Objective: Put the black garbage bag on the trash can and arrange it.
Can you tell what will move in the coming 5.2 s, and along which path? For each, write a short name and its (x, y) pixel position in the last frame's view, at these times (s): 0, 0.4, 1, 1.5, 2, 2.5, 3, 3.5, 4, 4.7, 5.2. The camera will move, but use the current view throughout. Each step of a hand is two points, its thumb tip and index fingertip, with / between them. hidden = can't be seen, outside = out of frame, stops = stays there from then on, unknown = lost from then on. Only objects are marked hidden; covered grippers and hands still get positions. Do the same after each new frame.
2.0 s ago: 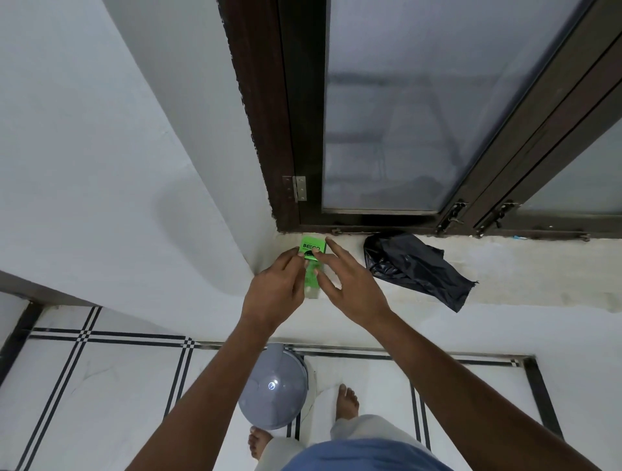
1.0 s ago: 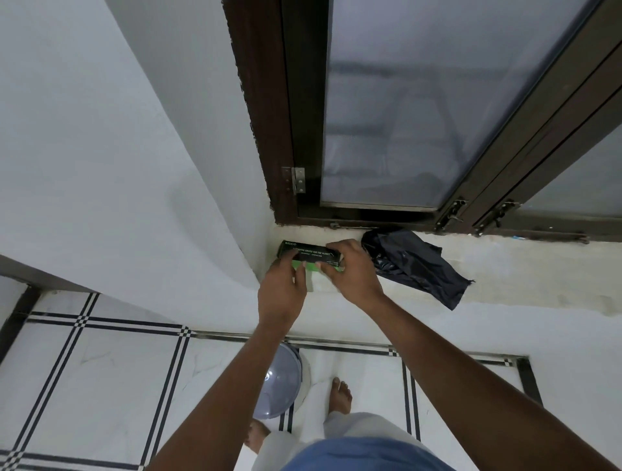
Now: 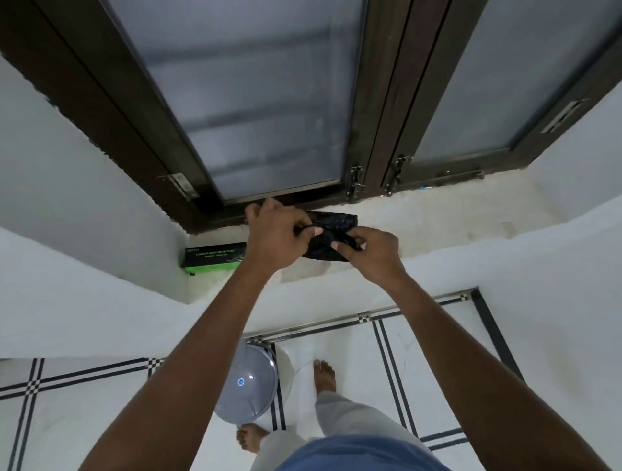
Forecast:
black garbage bag: (328, 236) (268, 289) (143, 453) outside (217, 430) outside (188, 436) outside outside outside (217, 450)
left hand: (316, 226)/(306, 229) (228, 271)/(231, 298) (122, 453)/(132, 459) outside outside/(200, 462) (174, 457)/(180, 470) outside (131, 460)/outside outside outside (127, 453)/(144, 456)
right hand: (335, 246)/(344, 240) (303, 267)/(297, 269) (190, 433)/(202, 418) outside (245, 415)/(237, 400) outside outside/(231, 428) (265, 433)/(250, 440) (214, 453)/(227, 454) outside (288, 437)/(270, 423)

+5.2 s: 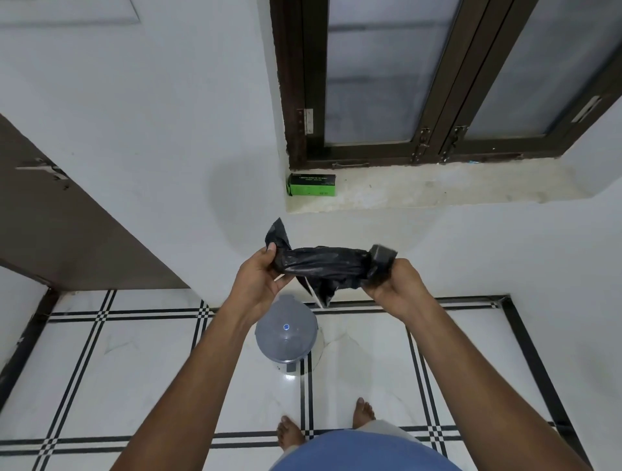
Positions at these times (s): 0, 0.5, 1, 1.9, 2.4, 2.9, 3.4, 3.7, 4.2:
black garbage bag: (327, 265) (313, 305) (314, 281) (308, 301) (305, 302) (288, 311) (292, 311) (298, 290) (289, 315)
left hand: (277, 247)/(287, 251) (312, 249)/(312, 256) (273, 269)/(282, 262) (278, 278)/(276, 292) (247, 307)/(252, 306) (254, 316)/(235, 298) (254, 288)/(258, 288) (276, 313)/(271, 300) (262, 292)/(267, 296)
right hand: (374, 268)/(363, 256) (320, 270)/(325, 275) (350, 244)/(351, 254) (361, 239)/(343, 263) (359, 279)/(354, 281) (307, 284)/(309, 287) (337, 299)/(336, 300) (322, 275)/(325, 277) (301, 298)/(316, 289)

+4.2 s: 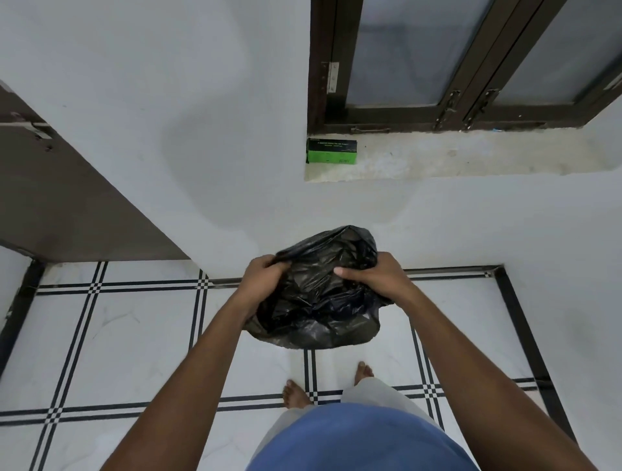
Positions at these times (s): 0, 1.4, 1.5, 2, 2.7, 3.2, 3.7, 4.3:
black garbage bag: (319, 289) (344, 256) (344, 254) (338, 279) (313, 315) (291, 294) stops
left hand: (290, 266)/(294, 271) (316, 255)/(314, 259) (309, 250)/(309, 256) (302, 253)/(320, 266) (290, 298)/(303, 308) (268, 288)/(270, 291) (262, 288)/(263, 287) (262, 285)/(264, 284)
right hand: (334, 273)/(345, 263) (367, 233)/(370, 228) (371, 229)/(371, 225) (365, 247)/(357, 251) (334, 279)/(334, 287) (307, 275)/(309, 279) (313, 277)/(319, 281) (302, 284)/(302, 277)

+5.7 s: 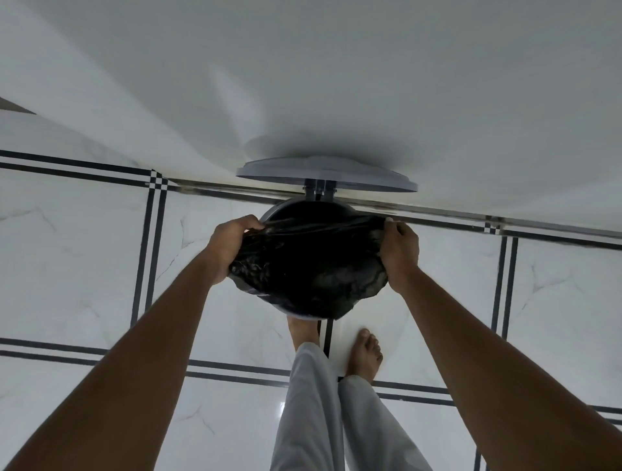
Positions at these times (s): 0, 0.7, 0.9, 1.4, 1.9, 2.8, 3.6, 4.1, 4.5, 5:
black garbage bag: (309, 262) (312, 267) (312, 267) (316, 242) (316, 252) (316, 264) (315, 255) stops
left hand: (262, 226)/(267, 236) (266, 235)/(262, 237) (264, 221)/(266, 236) (276, 196)/(273, 211) (262, 235)/(263, 249) (273, 319)/(270, 314) (251, 286)/(263, 283) (248, 219)/(248, 234) (279, 191)/(283, 201) (296, 187)/(288, 197)
right hand: (389, 222)/(376, 231) (381, 235)/(373, 237) (380, 227)/(373, 235) (374, 208)/(366, 220) (380, 237)/(374, 255) (376, 279)/(365, 280) (381, 264)/(375, 267) (382, 229)/(379, 228) (368, 200)/(359, 209) (346, 190)/(347, 204)

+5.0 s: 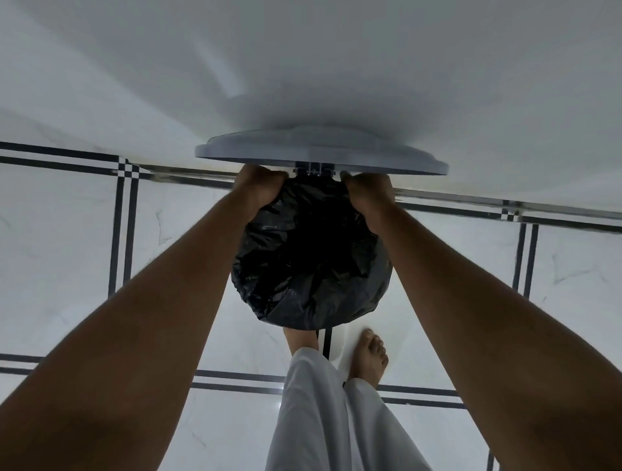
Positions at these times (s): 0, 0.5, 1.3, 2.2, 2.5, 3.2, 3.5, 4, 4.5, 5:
black garbage bag: (312, 253) (309, 256) (309, 253) (309, 250) (310, 252) (312, 250) (314, 253) (319, 250) (294, 254) (306, 251)
left hand: (286, 171)/(277, 183) (239, 218)/(242, 221) (227, 250)/(249, 251) (224, 298)/(277, 279) (213, 301)/(244, 299) (262, 204)/(252, 187) (268, 201)/(262, 187) (267, 200)/(259, 186) (227, 253)/(228, 250) (244, 188)/(246, 202)
right hand: (346, 173)/(348, 190) (381, 223)/(370, 224) (393, 244)/(380, 239) (394, 277)/(362, 269) (405, 273)/(394, 280) (300, 261)/(314, 250) (280, 258)/(300, 239) (301, 266)/(305, 259) (350, 224)/(367, 201) (369, 199)/(361, 220)

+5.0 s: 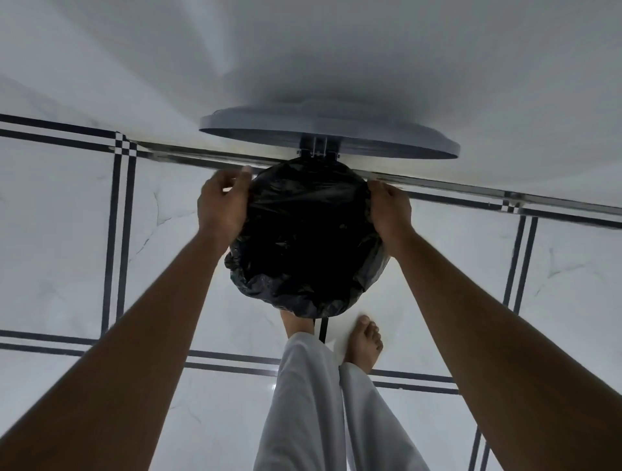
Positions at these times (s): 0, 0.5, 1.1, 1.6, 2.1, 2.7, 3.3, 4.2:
left hand: (247, 168)/(248, 183) (234, 184)/(238, 193) (206, 189)/(218, 206) (218, 267)/(249, 256) (243, 218)/(229, 213) (274, 163)/(271, 181) (274, 164)/(262, 167) (281, 153)/(282, 161)
right hand: (374, 184)/(365, 205) (399, 193)/(390, 195) (408, 193)/(384, 203) (391, 247)/(371, 250) (407, 225)/(424, 216) (382, 196)/(368, 207) (371, 177)/(359, 199) (369, 157)/(362, 184)

